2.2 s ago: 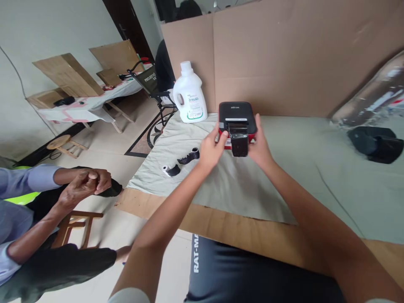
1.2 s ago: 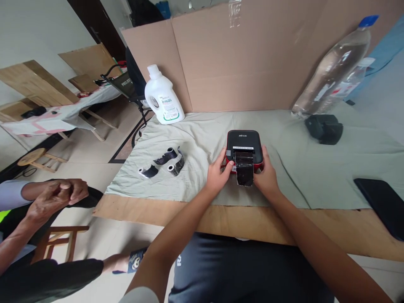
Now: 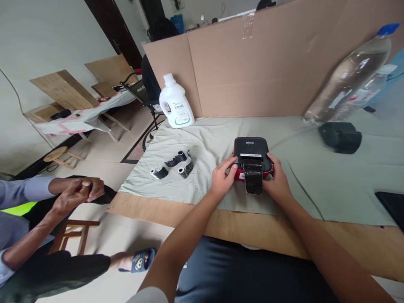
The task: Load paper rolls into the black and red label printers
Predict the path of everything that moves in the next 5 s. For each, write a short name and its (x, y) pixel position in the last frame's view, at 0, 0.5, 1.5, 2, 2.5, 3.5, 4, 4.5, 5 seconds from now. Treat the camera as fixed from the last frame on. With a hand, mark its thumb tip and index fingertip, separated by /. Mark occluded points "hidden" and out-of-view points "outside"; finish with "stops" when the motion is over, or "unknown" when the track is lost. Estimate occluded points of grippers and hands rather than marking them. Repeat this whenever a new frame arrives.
red and black label printer: (252, 158) (252, 158) (252, 156) (251, 151) (250, 156) (252, 152) (253, 150) (251, 154) (251, 154)
paper roll with long black strip: hidden hidden (253, 169) (255, 165) (236, 141) (193, 142) stops
paper roll with black marbled strip: (185, 169) (185, 169) (185, 169) (185, 169) (185, 169) (185, 169) (181, 167) (226, 152) (230, 167)
right hand: (253, 175)/(265, 153) (255, 175)/(264, 155) (268, 137)/(270, 129) (245, 149)/(247, 149) (233, 140)/(238, 131) (187, 143)/(191, 132) (180, 169)/(179, 166) (226, 143)/(229, 144) (235, 159)/(231, 158)

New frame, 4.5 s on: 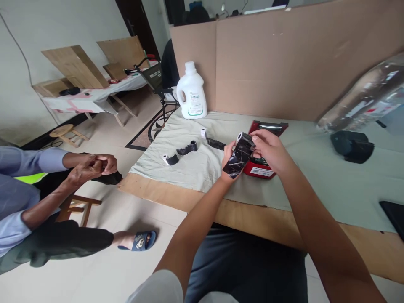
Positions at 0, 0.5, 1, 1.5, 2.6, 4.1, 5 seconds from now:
paper roll with long black strip: (206, 135) (206, 135) (206, 135) (206, 135) (206, 135) (191, 152) (181, 167)
paper roll with black marbled strip: (242, 146) (244, 161) (264, 153) (263, 154) hidden hidden hidden
left hand: (251, 157)/(237, 140) (254, 159)/(244, 142) (260, 168)/(265, 167) (260, 167)/(266, 166) (253, 156)/(254, 152) (190, 148)/(188, 149) (253, 146)/(248, 143)
right hand: (247, 136)/(248, 139) (251, 153)/(247, 153) (263, 149)/(257, 149) (286, 130)/(285, 135) (278, 154)/(278, 142) (281, 152)/(278, 146) (264, 175)/(274, 154)

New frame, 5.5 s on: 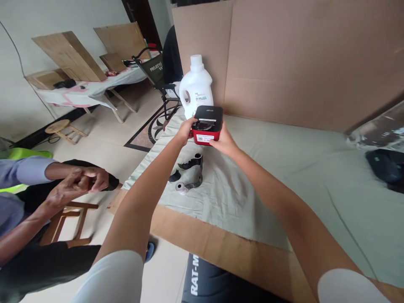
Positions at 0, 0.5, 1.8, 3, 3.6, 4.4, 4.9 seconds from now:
small black label printer: (386, 168) (386, 168) (336, 168) (280, 176) stops
left hand: (199, 119)/(200, 120) (179, 113)/(183, 118) unknown

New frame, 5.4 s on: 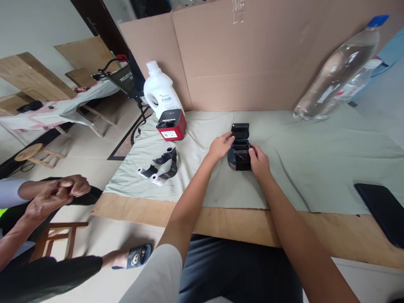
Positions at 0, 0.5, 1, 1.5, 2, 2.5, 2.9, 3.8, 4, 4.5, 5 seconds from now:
paper roll with long black strip: (158, 178) (158, 178) (158, 178) (158, 178) (156, 178) (180, 157) (236, 156) (241, 142) (240, 143) stops
paper roll with curled dark strip: hidden hidden (245, 139) (184, 168) stops
left hand: (235, 138)/(234, 134) (238, 146)/(243, 143) (242, 134)/(244, 129) (187, 172)/(181, 169) (161, 180)/(155, 174) (178, 153)/(181, 152) (243, 150)/(238, 151) (249, 163)/(237, 148) (248, 164)/(237, 150) (247, 166)/(239, 151) (247, 166)/(245, 154)
right hand: (251, 149)/(248, 146) (250, 148)/(248, 145) (255, 148)/(251, 151) (260, 149)/(255, 150) (261, 149)/(256, 150) (256, 149)/(253, 152) (256, 149)/(251, 150) (246, 142)/(240, 139) (245, 144)/(239, 141) (243, 145)/(239, 141) (247, 137)/(248, 128)

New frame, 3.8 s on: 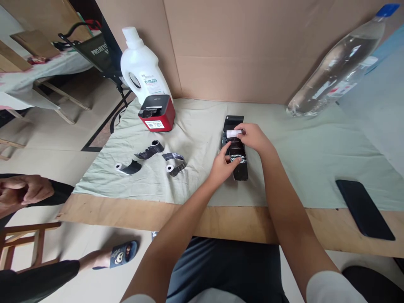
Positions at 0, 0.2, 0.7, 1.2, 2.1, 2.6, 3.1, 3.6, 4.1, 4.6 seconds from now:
left hand: (242, 158)/(230, 142) (241, 159)/(230, 143) (241, 161)/(232, 145) (240, 162)/(238, 148) (238, 164)/(243, 164) (238, 163)/(243, 163) (239, 164)/(244, 164) (239, 163)/(245, 164) (230, 155)/(234, 154) (225, 162)/(224, 140)
right hand: (239, 135)/(233, 132) (238, 137)/(232, 134) (236, 138)/(232, 134) (240, 129)/(241, 120) (238, 140)/(235, 140) (236, 143)/(234, 132) (226, 136)/(232, 130) (234, 145)/(241, 139) (243, 140)/(241, 146) (242, 149)/(242, 142)

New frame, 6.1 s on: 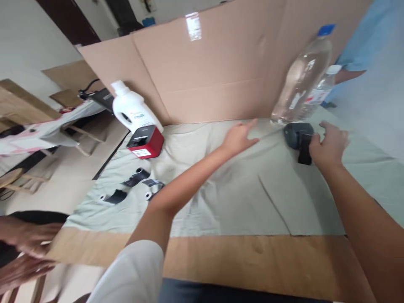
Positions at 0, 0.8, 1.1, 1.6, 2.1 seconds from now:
red and black label printer: (145, 142) (145, 142) (163, 142) (214, 164) (212, 165)
left hand: (254, 141)/(254, 123) (132, 145)/(135, 143) (141, 148)/(147, 141) (192, 174)/(195, 160) (191, 174)/(193, 162)
right hand: (309, 136)/(313, 124) (141, 155)/(154, 131) (157, 159)/(174, 129) (211, 185)/(232, 157) (208, 183)/(227, 157)

